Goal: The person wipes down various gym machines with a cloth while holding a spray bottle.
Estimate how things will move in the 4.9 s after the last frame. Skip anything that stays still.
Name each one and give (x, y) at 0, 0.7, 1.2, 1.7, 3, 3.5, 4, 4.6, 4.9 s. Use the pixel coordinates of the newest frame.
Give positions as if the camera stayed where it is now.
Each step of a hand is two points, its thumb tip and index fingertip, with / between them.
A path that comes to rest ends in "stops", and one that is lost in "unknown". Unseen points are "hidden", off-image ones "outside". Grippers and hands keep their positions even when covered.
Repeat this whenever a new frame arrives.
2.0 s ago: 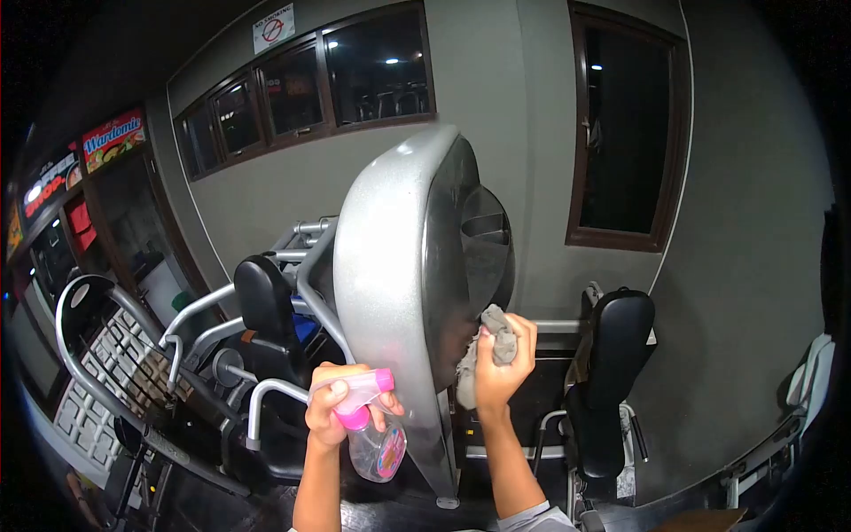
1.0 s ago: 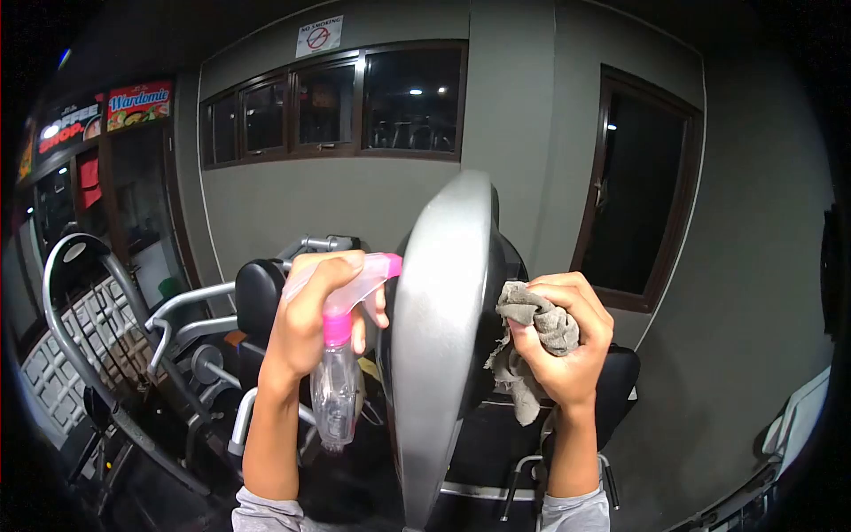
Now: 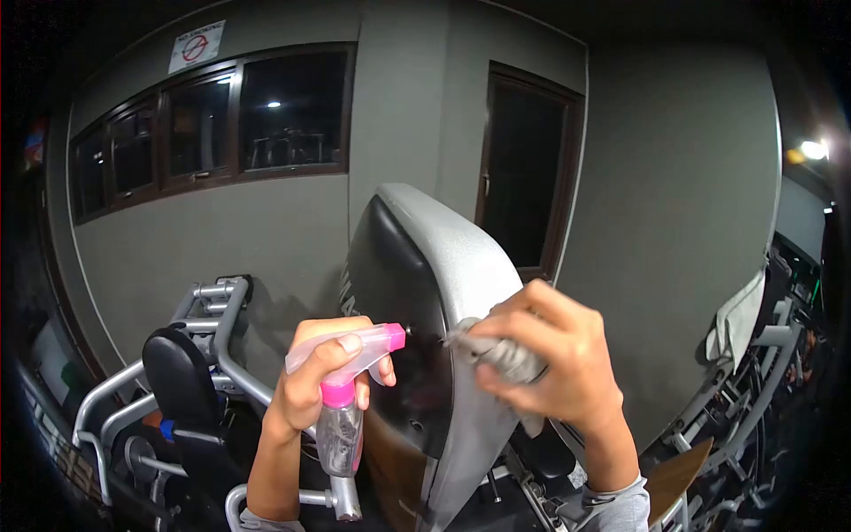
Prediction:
clear spray bottle with pink nozzle: (340, 410) (342, 423) (341, 429) (333, 442) outside outside outside outside outside
grey cleaning cloth: (503, 358) (519, 348) (505, 292) (482, 451) (478, 440) (485, 455) (457, 495) (436, 494) (441, 504)
left hand: (347, 337)/(384, 358) (342, 364)/(385, 390) (337, 378)/(378, 405) (327, 395)/(369, 417) outside/(421, 529) outside outside (389, 527)/(407, 521) (386, 520)/(403, 525)
right hand: (486, 355)/(486, 322) (501, 343)/(512, 314) (496, 291)/(504, 271) (456, 440)/(452, 440) (468, 446)/(465, 439) (474, 453)/(470, 452) (447, 497)/(444, 497) (426, 502)/(425, 498) (434, 509)/(433, 503)

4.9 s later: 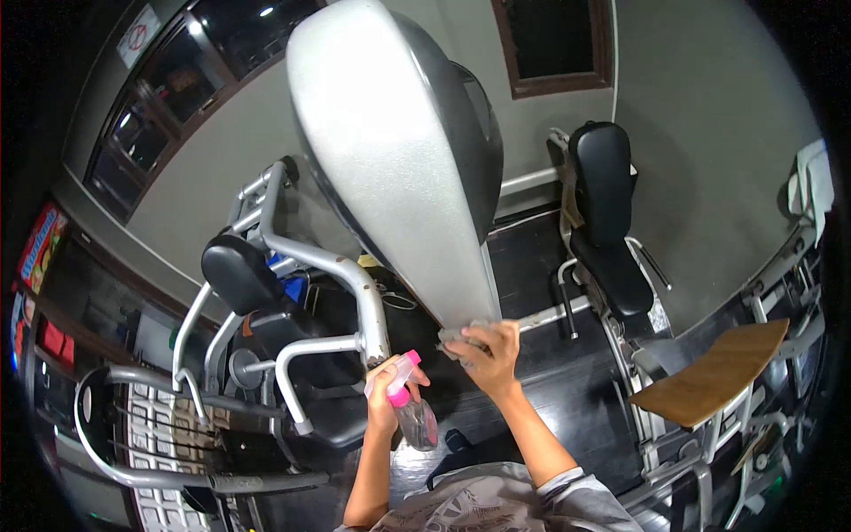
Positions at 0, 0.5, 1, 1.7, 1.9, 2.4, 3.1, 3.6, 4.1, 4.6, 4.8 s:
clear spray bottle with pink nozzle: (410, 408) (406, 393) (407, 394) (423, 395) (426, 398) (425, 405) (427, 408) (423, 416) (363, 452) (249, 361) (230, 269)
grey cleaning cloth: (464, 343) (478, 347) (499, 337) (502, 367) (506, 354) (493, 378) (492, 380) (481, 377) (450, 376) (274, 288) (213, 180)
left hand: (390, 364)/(418, 370) (391, 350)/(416, 361) (402, 353)/(422, 366) (425, 358)/(439, 372) (428, 360)/(442, 373) (426, 369)/(441, 377) (427, 373)/(441, 383) (410, 379)/(432, 385) (333, 414)/(373, 411) (211, 308)/(249, 297) (201, 211)/(233, 204)
right hand: (460, 349)/(451, 341) (463, 339)/(470, 335) (504, 323)/(513, 316) (516, 361)/(521, 360) (511, 346)/(519, 342) (506, 370)/(509, 371) (504, 371)/(512, 379) (488, 367)/(496, 366) (449, 373)/(446, 343) (287, 291)/(257, 267) (205, 196)/(215, 153)

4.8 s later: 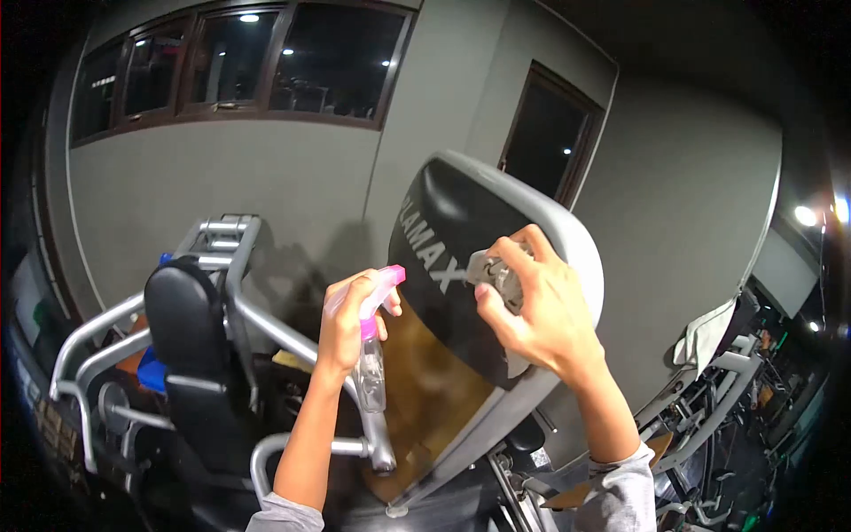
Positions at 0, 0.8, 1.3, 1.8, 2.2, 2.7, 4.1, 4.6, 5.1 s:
clear spray bottle with pink nozzle: (370, 348) (381, 245) (355, 281) (347, 277) (346, 279) (340, 276) (342, 275) (353, 280) (359, 288)
grey cleaning cloth: (500, 282) (486, 209) (461, 170) (463, 184) (415, 219) (424, 206) (438, 223) (471, 183) (465, 229)
left hand: (372, 270)/(401, 285) (401, 182)/(415, 198) (364, 233)/(385, 245) (355, 233)/(375, 248) (352, 234)/(373, 249) (343, 233)/(366, 245) (350, 229)/(370, 248) (373, 238)/(388, 255) (391, 251)/(399, 264)
right hand: (483, 288)/(495, 257) (489, 222)/(490, 188) (462, 178)/(466, 157) (468, 194)/(463, 171) (419, 229)/(411, 213) (424, 213)/(423, 202) (444, 241)/(437, 227) (473, 189)/(477, 173) (474, 254)/(470, 228)

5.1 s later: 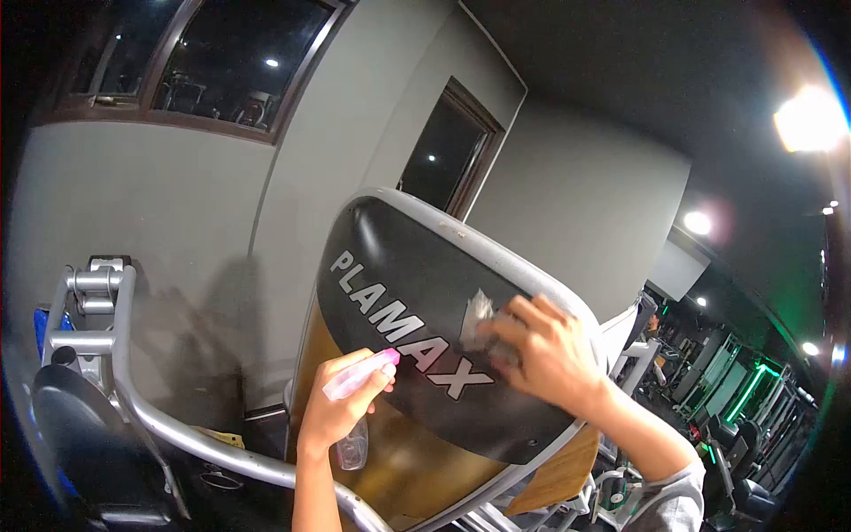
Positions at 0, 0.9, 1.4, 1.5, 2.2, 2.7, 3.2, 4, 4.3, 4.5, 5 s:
clear spray bottle with pink nozzle: (351, 418) (371, 421) (356, 420) (365, 423) (389, 409) (385, 416) (418, 438) (406, 445) (415, 447) (417, 450) (430, 451)
grey cleaning cloth: (484, 326) (469, 328) (426, 409) (458, 379) (510, 293) (509, 296) (542, 338) (477, 368) (546, 372) (458, 415) (492, 413)
left hand: (391, 364)/(392, 371) (374, 363)/(388, 360) (367, 371)/(382, 372) (375, 377)/(391, 375) (404, 367)/(419, 362) (404, 371)/(414, 373) (432, 391)/(444, 389) (424, 401)/(434, 396) (433, 404)/(445, 402) (434, 407)/(444, 403) (448, 410)/(457, 405)
right hand: (499, 356)/(492, 325) (475, 353)/(471, 330) (455, 434)/(441, 419) (475, 402)/(464, 382) (511, 310)/(511, 289) (513, 294)/(514, 271) (554, 354)/(558, 324) (483, 401)/(482, 377) (540, 398)/(551, 367) (463, 434)/(467, 415) (503, 435)/(504, 415)

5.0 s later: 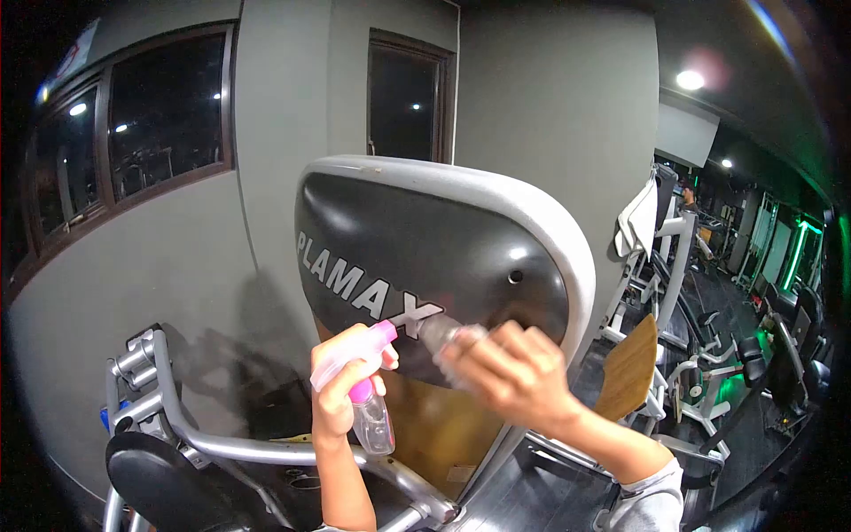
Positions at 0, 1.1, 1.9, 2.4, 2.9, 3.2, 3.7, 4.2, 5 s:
clear spray bottle with pink nozzle: (366, 402) (392, 408) (410, 413) (413, 436) (417, 476) (420, 492) (399, 502) (395, 509) (382, 507)
grey cleaning cloth: (449, 346) (507, 238) (538, 281) (520, 364) (509, 427) (499, 420) (491, 417) (475, 431) (419, 405)
left hand: (370, 355)/(392, 347) (392, 363)/(410, 355) (417, 369)/(435, 362) (431, 396)/(439, 396) (438, 435)/(442, 443) (427, 445)/(437, 446) (373, 459)/(395, 460) (380, 467)/(400, 465) (358, 466)/(383, 467)
right hand: (474, 368)/(461, 345) (503, 246)/(510, 216) (538, 295)/(545, 263) (524, 375)/(525, 356) (505, 440)/(508, 425) (500, 432)/(505, 419) (499, 428)/(499, 415) (474, 436)/(474, 421) (422, 409)/(418, 399)

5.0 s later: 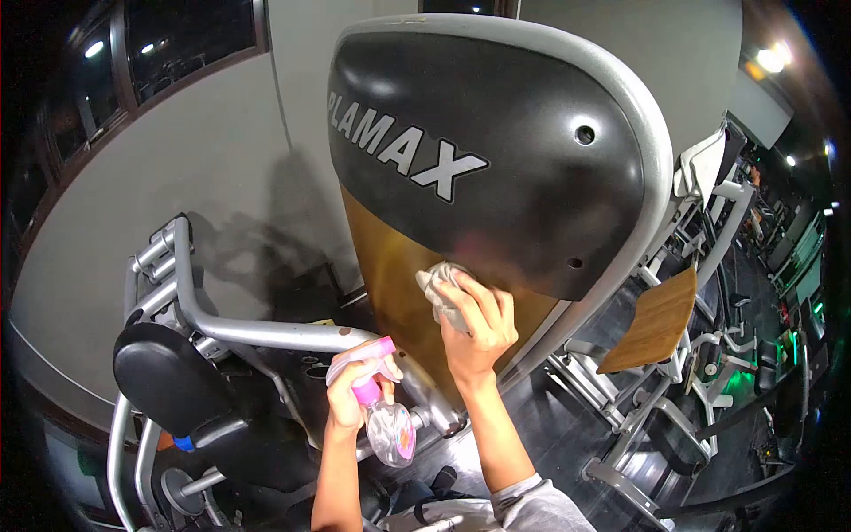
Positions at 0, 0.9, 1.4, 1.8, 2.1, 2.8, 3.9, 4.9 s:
clear spray bottle with pink nozzle: (380, 411) (373, 406) (395, 417) (409, 420) (413, 420) (415, 417) (433, 427) (436, 425)
grey cleaning cloth: (444, 291) (458, 349) (481, 354) (514, 327) (484, 377) (458, 369) (453, 394) (464, 393)
left hand: (361, 358)/(391, 362) (353, 358)/(381, 357) (392, 367)/(418, 373) (412, 370)/(431, 376) (411, 367)/(430, 381) (410, 368)/(427, 374) (447, 385)/(453, 391) (451, 381)/(456, 390)
right hand: (447, 297)/(444, 282) (453, 364)/(439, 352) (481, 366)/(471, 357) (520, 343)/(511, 330) (488, 385)/(482, 372) (464, 379)/(460, 362) (469, 388)/(459, 380) (480, 383)/(468, 373)

